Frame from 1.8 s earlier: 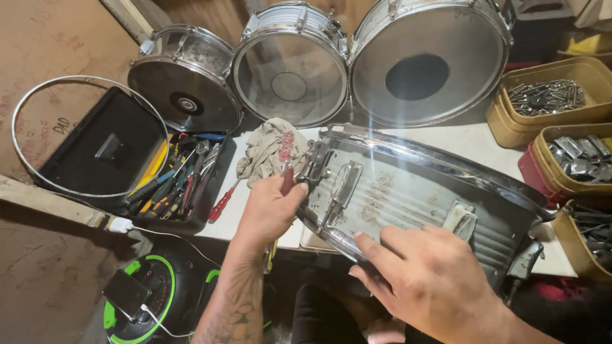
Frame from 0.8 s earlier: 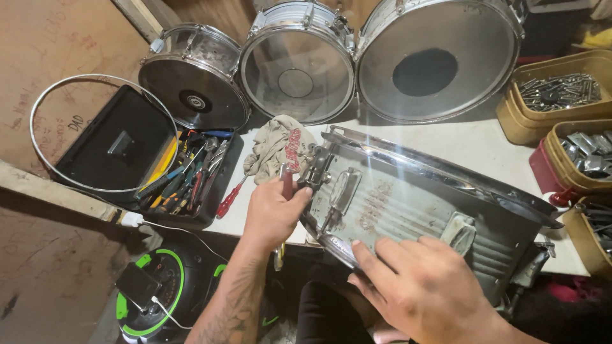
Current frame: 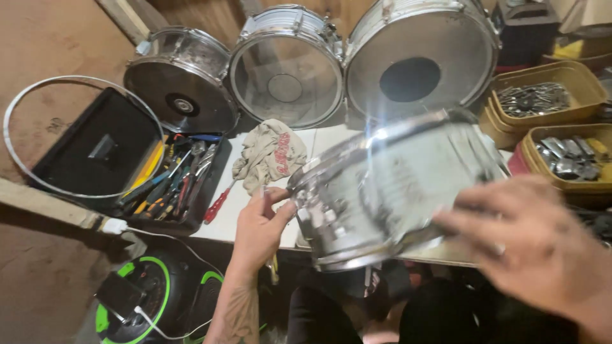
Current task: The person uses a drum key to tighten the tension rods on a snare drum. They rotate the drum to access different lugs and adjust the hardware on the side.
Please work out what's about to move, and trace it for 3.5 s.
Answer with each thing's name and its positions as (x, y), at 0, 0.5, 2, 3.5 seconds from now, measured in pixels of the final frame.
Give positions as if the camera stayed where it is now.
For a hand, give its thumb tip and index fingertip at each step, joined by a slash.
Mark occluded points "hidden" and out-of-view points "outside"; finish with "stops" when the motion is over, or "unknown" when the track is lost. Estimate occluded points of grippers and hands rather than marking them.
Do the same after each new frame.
grey ribbed metal snare drum: (392, 189) (374, 184) (385, 196) (387, 200)
red-handled pliers: (271, 229) (296, 223) (323, 173) (321, 192)
left hand: (293, 205)/(290, 195) (319, 212)/(306, 225) (340, 167)/(337, 149) (354, 189)/(336, 164)
right hand: (455, 252)/(440, 215) (425, 182)/(432, 159) (405, 129)/(406, 123) (411, 142)/(419, 130)

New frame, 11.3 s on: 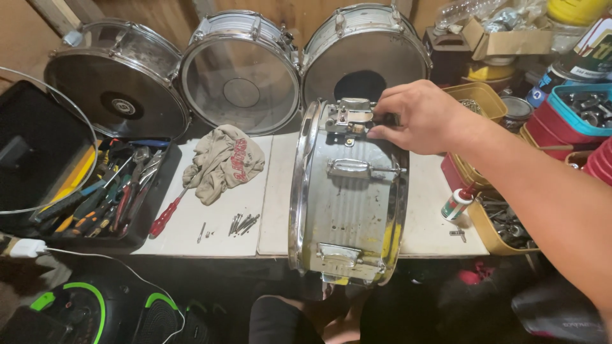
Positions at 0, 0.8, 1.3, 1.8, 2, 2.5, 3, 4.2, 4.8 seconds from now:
grey ribbed metal snare drum: (348, 191) (397, 193) (398, 194) (395, 191) (407, 189) (407, 187) (405, 192) (363, 197) (349, 202)
red-handled pliers: hidden hidden hidden hidden (269, 280) (294, 276) (293, 278) (281, 127) (406, 85)
right hand: (375, 130)/(377, 122) (460, 135)/(462, 125) (471, 143)/(473, 131) (468, 140)/(473, 127) (476, 140)/(478, 127) (482, 134)/(481, 126) (481, 138)/(480, 133) (385, 137)/(388, 126) (376, 135)/(384, 128)

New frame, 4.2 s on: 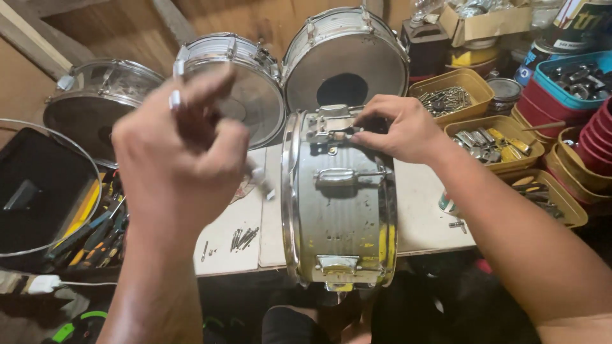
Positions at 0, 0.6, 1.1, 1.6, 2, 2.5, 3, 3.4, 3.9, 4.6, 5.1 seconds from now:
grey ribbed metal snare drum: (339, 198) (327, 204) (327, 203) (327, 198) (328, 198) (327, 199) (329, 199) (326, 187) (322, 196) (318, 202) (313, 201)
red-handled pliers: (225, 148) (344, 92) (339, 73) (214, 141) (177, 253) (231, 134) (371, 50) (381, 77) (361, 97) (340, 142) (344, 143)
left hand: (216, 120)/(226, 70) (363, 28)/(324, 64) (339, 58)/(328, 49) (211, 106)/(185, 57) (158, 234)/(152, 209) (226, 103)/(195, 32) (384, 61)/outside (354, 172)/(342, 147) (353, 190)/(340, 165) (366, 185)/(345, 156) (358, 171)/(343, 156)
right hand: (353, 138)/(355, 128) (345, 137)/(351, 130) (342, 139)/(346, 122) (341, 142)/(345, 130) (340, 140)/(348, 129) (344, 137)/(344, 126) (339, 118)/(342, 117) (440, 44)/(335, 59) (374, 73)/(327, 50) (354, 155)/(311, 96) (326, 155)/(317, 99)

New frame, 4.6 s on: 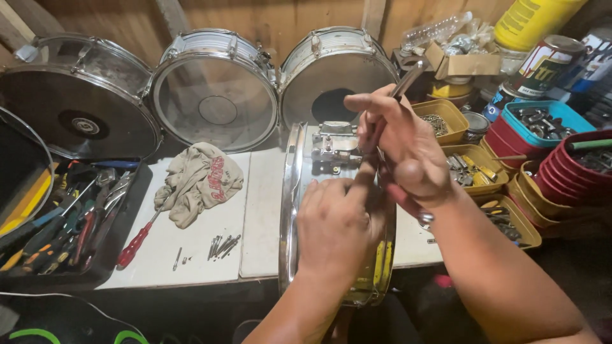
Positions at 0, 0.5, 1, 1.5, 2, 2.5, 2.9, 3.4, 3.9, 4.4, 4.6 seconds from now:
red-handled pliers: (387, 153) (392, 154) (390, 148) (387, 148) (382, 136) (373, 105) (366, 111) (376, 103) (371, 101) (372, 99) (370, 96)
left hand: (386, 198)/(370, 168) (391, 183)/(368, 168) (370, 221)/(360, 191) (371, 219)/(358, 194) (380, 221)/(358, 202) stops
right hand: (413, 167)/(353, 105) (371, 165)/(369, 108) (385, 172)/(400, 70) (381, 170)/(397, 69) (372, 153)/(373, 95) (372, 61)/(375, 59) (359, 65)/(347, 73) (365, 64)/(367, 45) (366, 73)/(361, 43) (363, 70)/(356, 36) (360, 74)/(341, 25)

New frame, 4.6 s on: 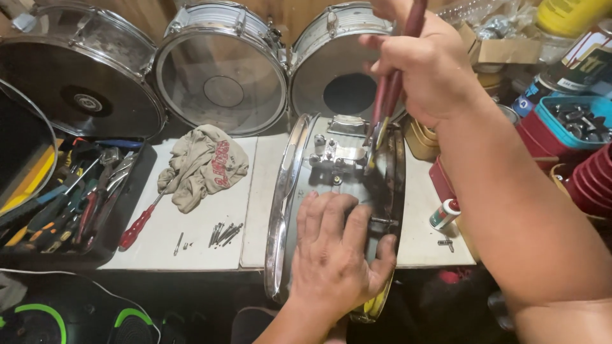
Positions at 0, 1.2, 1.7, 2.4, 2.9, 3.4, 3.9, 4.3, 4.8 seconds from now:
grey ribbed metal snare drum: (336, 215) (325, 212) stops
red-handled pliers: (390, 88) (412, 90) (425, 90) (383, 107) (407, 91) (383, 91) (387, 89) (390, 88) (379, 84)
left hand: (389, 236)/(367, 212) (394, 232)/(373, 206) (394, 230)/(374, 207) (396, 231)/(372, 208) (396, 231)/(373, 208) (396, 230)/(373, 207) (391, 211)/(370, 204) (420, 47)/(396, 56) (406, 36)/(394, 38)
right hand: (381, 62)/outside (410, 28)/(383, 82) (387, 78)/(407, 88) (381, 56)/(370, 61) (419, 38)/(404, 16) (364, 84)/(362, 83) (418, 43)/(379, 53) (386, 77)/(393, 64) (383, 70)/(395, 55)

